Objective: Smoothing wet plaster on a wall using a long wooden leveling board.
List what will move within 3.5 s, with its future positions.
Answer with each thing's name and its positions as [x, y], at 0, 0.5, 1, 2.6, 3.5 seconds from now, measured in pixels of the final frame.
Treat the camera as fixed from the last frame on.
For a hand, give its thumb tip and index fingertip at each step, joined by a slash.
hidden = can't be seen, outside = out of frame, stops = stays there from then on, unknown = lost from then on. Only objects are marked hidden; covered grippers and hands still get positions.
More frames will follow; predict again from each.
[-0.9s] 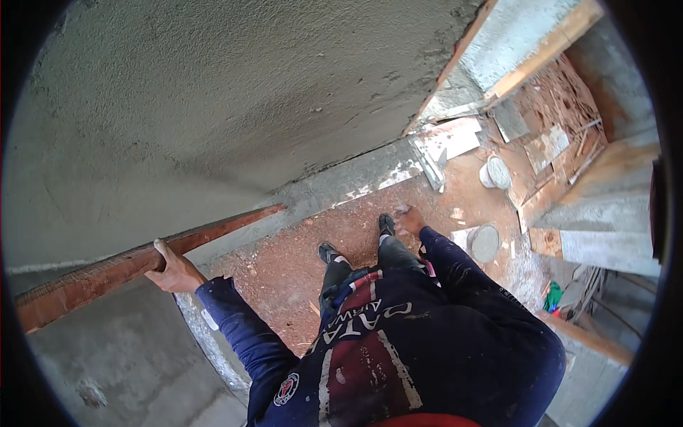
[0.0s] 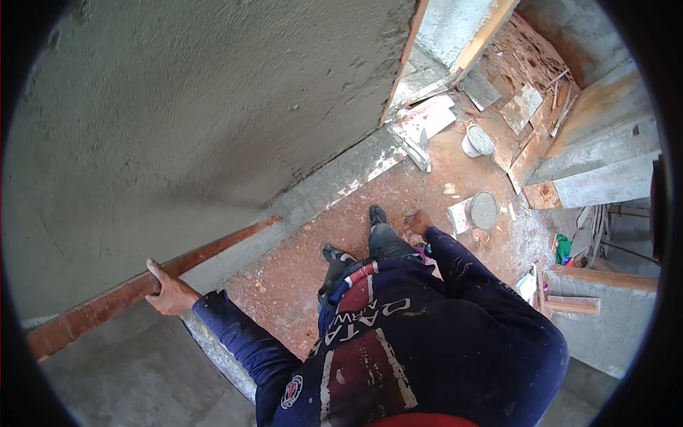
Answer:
long wooden leveling board: [171, 270] [163, 272] [133, 276] [170, 425] [97, 361]
left hand: [150, 264]/[151, 284] [141, 269]/[140, 283] [149, 268]/[147, 282] outside [102, 359]/[102, 364]
right hand: [406, 220]/[403, 221] [417, 223]/[417, 226] [412, 217]/[409, 219] [285, 233]/[285, 232] [169, 264]/[169, 263]

